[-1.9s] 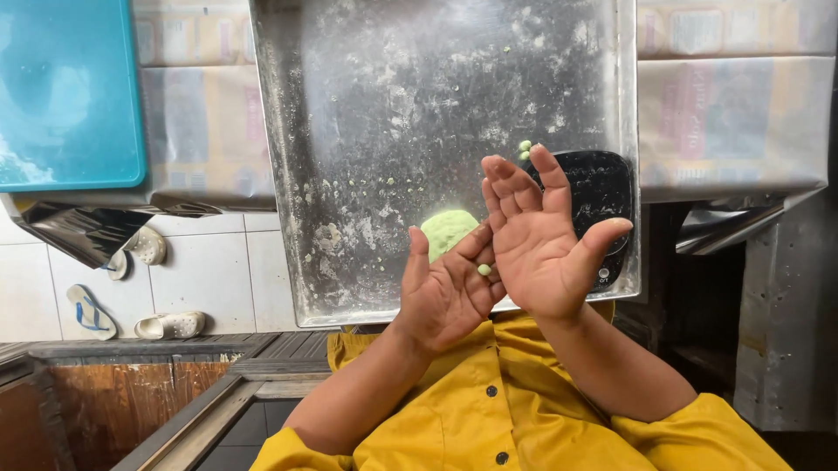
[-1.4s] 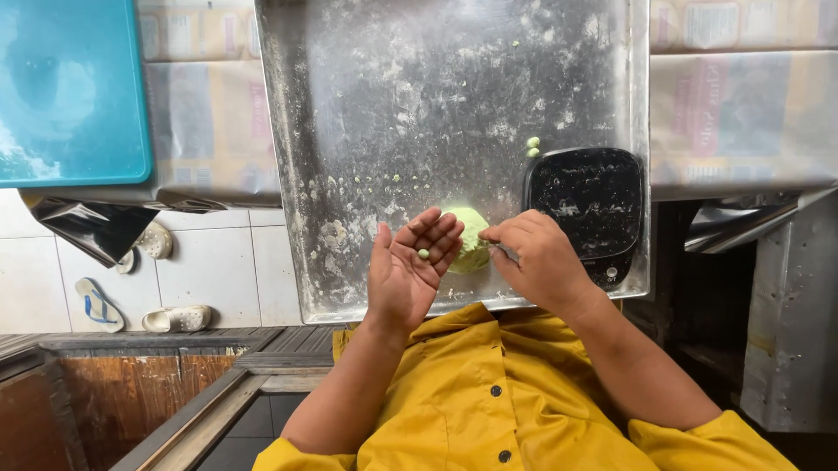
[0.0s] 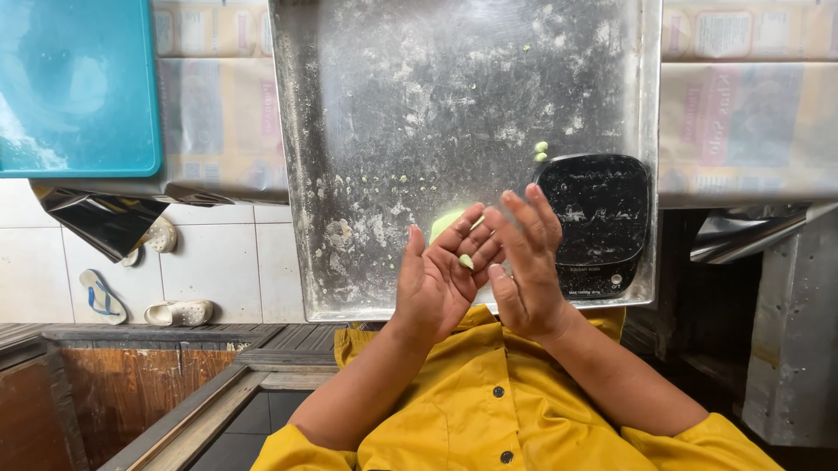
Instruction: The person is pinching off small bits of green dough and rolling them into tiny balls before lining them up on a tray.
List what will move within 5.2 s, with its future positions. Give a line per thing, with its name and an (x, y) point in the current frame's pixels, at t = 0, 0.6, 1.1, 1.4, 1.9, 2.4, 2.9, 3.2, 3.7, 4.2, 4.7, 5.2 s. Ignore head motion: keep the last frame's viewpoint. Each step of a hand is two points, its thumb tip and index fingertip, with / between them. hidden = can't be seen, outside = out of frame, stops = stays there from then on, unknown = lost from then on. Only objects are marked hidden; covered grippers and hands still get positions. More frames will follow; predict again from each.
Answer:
tiny green dough ball: (466, 262) hidden hidden hidden hidden hidden hidden (488, 269) (485, 269) (481, 269) (477, 269) (552, 133)
left hand: (408, 229)/(482, 209) (405, 244)/(482, 201) (411, 243)/(495, 201) (412, 224)/(514, 192) (427, 204)/(508, 181) (413, 276)/(448, 197) (396, 218)/(492, 177) (430, 199)/(526, 183) (425, 219)/(520, 190) (427, 203)/(523, 189) (411, 204)/(512, 188) (467, 194)/(504, 182)
right hand: (495, 261)/(483, 214) (434, 447)/(403, 344) (454, 380)/(457, 267) (448, 367)/(457, 256) (444, 299)/(462, 191) (442, 324)/(451, 212) (447, 338)/(452, 234) (557, 268)/(508, 161) (443, 341)/(439, 217) (460, 321)/(465, 204) (488, 269)/(476, 253) (553, 143)/(553, 136)

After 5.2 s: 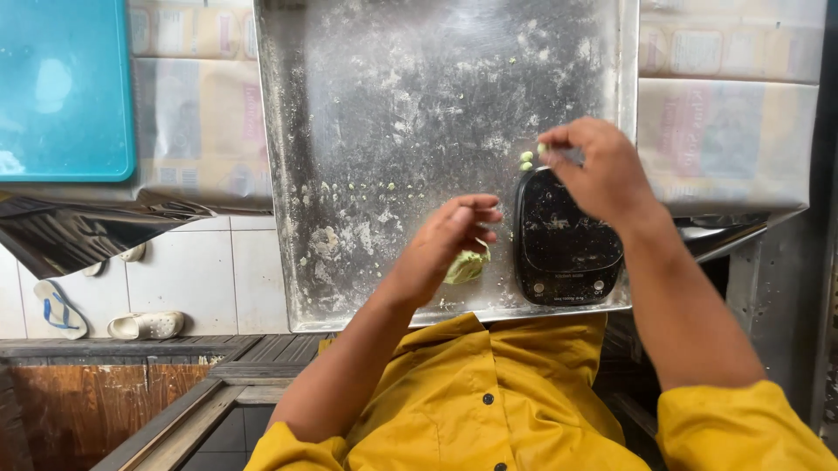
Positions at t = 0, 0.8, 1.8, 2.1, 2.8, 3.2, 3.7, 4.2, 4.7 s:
tiny green dough ball: (541, 149) (524, 146) (527, 147) stops
left hand: (461, 208)/(495, 196) (516, 164)/(525, 150) (520, 163)/(528, 149) (516, 161)/(525, 149) (515, 162)/(527, 153) (515, 162)/(527, 152) (496, 165)/(511, 145) (470, 274)/(478, 223) (473, 263)/(479, 240)
right hand: (541, 159)/(541, 153) (537, 152)/(527, 146) (540, 150)/(532, 148) (544, 153)/(535, 151) (542, 152)/(534, 151) (543, 153)/(533, 152) (547, 170)/(530, 174) (475, 260)/(471, 250) (517, 267)/(514, 253)

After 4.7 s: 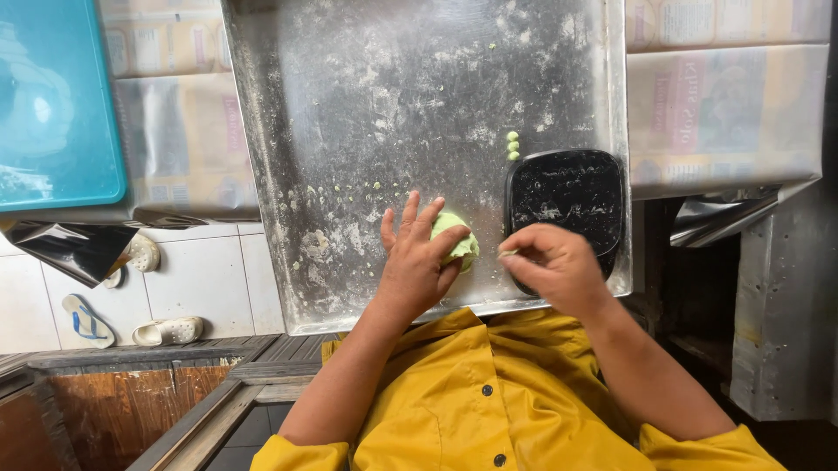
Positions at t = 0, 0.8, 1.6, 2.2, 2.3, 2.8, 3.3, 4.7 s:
tiny green dough ball: (504, 255) (547, 213) (496, 255) (544, 216) (548, 212) (512, 236) (473, 263) hidden
left hand: (463, 258)/(467, 234) (467, 258)/(467, 230) (499, 264)/(493, 248) (435, 254)/(433, 251) (432, 255)/(434, 254) (489, 260)/(488, 232) (473, 265)/(467, 245) (459, 274)/(472, 272)
right hand: (504, 261)/(500, 247) (546, 216)/(557, 210) (491, 259)/(494, 241) (543, 220)/(542, 213) (549, 221)/(554, 205) (510, 285)/(500, 224) (490, 281)/(486, 256) (462, 278)/(467, 274)

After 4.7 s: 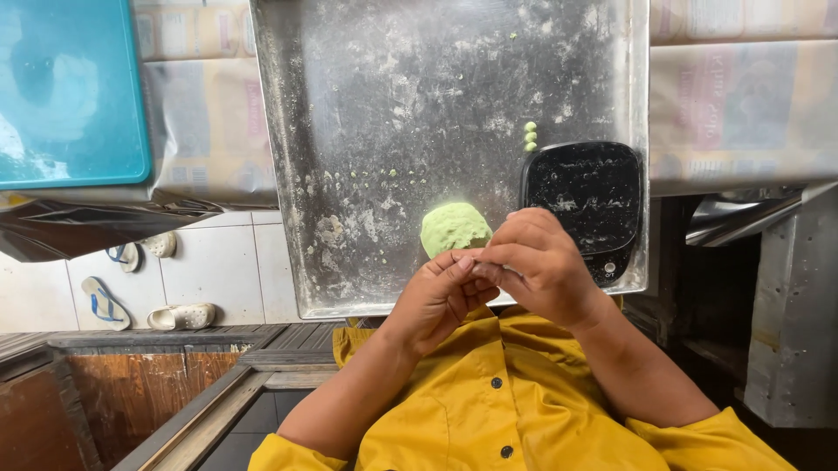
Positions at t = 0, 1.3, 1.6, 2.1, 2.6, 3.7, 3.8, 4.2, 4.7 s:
left hand: (470, 260)/(483, 259) (393, 330)/(444, 242) (418, 220)/(510, 194) (431, 279)/(469, 212) (487, 190)/(522, 227) (406, 209)/(514, 196) (399, 198)/(494, 170) (395, 194)/(504, 168) (410, 231)/(515, 201)
right hand: (474, 263)/(479, 259) (417, 420)/(381, 347) (472, 399)/(423, 270) (550, 254)/(553, 172) (446, 363)/(451, 234) (436, 316)/(438, 209) (426, 352)/(421, 239) (493, 244)/(479, 229) (428, 307)/(443, 199)

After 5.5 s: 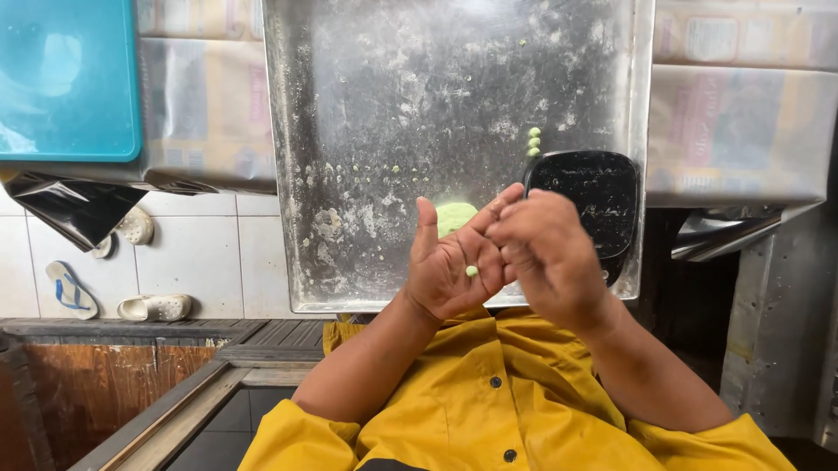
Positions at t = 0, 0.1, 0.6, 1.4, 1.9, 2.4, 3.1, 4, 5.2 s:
tiny green dough ball: (471, 271) (472, 269) (546, 118) (533, 122) stops
left hand: (414, 205)/(517, 192) (418, 208)/(512, 195) (411, 211)/(505, 204) (438, 228)/(509, 232) (441, 228)/(508, 234) (436, 227)/(499, 230) (482, 245)/(484, 217) (519, 248)/(525, 215) (423, 244)/(507, 207)
right hand: (508, 245)/(493, 232) (481, 268)/(470, 256) (547, 125)/(546, 122) (556, 121)/(530, 124) (552, 119)/(534, 123) (550, 117)/(535, 119) (485, 241)/(482, 236) (540, 252)/(543, 202) (441, 441)/(410, 357)

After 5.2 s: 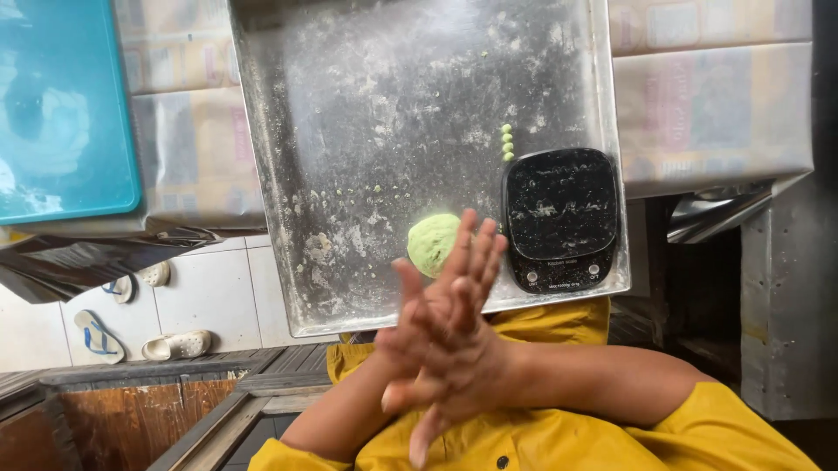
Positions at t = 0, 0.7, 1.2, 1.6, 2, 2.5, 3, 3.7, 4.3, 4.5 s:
tiny green dough ball: hidden hidden hidden (487, 298) hidden hidden hidden (466, 292) hidden hidden
left hand: (395, 265)/(478, 219) (416, 242)/(473, 195) (406, 231)/(483, 197) (422, 228)/(504, 206) (426, 361)/(443, 247) (424, 325)/(470, 237) (422, 298)/(467, 228) (424, 220)/(508, 207) (432, 230)/(501, 209) (432, 226)/(515, 210)
right hand: (429, 456)/(386, 376) (449, 399)/(468, 284) (444, 335)/(472, 252) (570, 292)/(521, 175) (439, 433)/(404, 311) (501, 374)/(474, 247) (429, 391)/(432, 271) (524, 305)/(483, 185) (414, 374)/(404, 266) (427, 340)/(432, 235)

